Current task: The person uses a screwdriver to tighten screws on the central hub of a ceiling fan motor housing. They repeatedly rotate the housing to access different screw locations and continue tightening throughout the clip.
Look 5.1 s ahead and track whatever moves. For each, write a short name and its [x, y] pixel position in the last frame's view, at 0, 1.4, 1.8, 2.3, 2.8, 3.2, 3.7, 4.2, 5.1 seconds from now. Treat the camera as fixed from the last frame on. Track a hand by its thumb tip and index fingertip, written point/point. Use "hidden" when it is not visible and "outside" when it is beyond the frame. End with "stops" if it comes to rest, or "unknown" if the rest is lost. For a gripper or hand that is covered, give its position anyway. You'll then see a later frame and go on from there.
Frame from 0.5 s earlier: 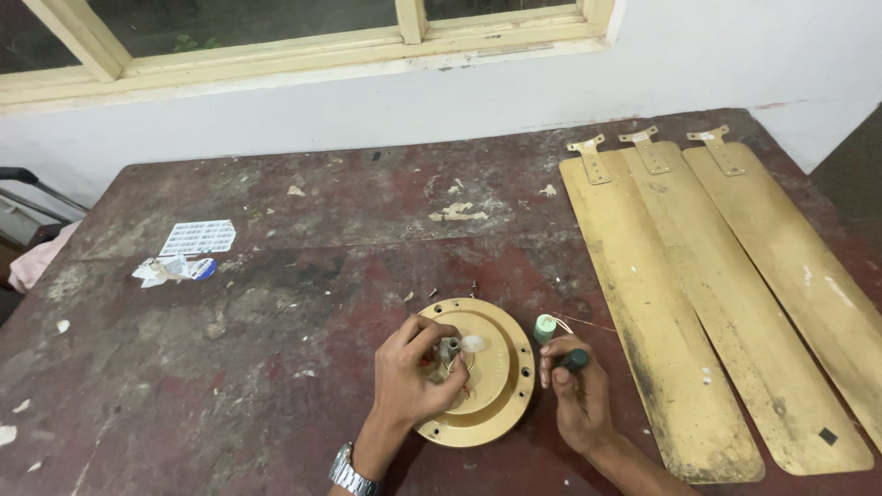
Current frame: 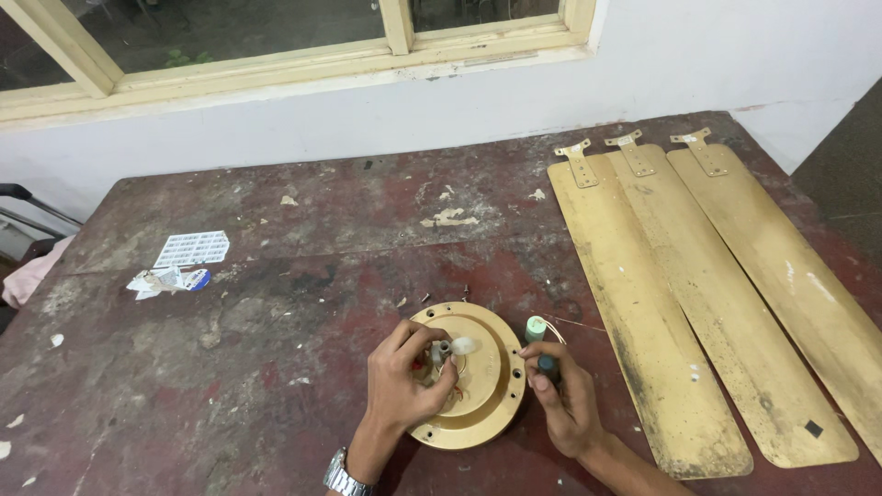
dark green-handled screwdriver: [544, 365] [552, 370] [542, 333] [522, 327] [527, 336] [546, 403] stops
left hand: [448, 360]/[441, 339] [458, 360]/[450, 339] [459, 362]/[449, 344] [458, 360]/[449, 343] [458, 356]/[446, 342] [456, 362]/[442, 357] [436, 353]/[428, 365] [437, 351]/[431, 382] [431, 344]/[445, 345]
right hand: [541, 374]/[527, 355] [593, 345]/[545, 391] [576, 299]/[543, 342] [536, 294]/[517, 331] [546, 306]/[523, 340] [563, 399]/[553, 420] stops

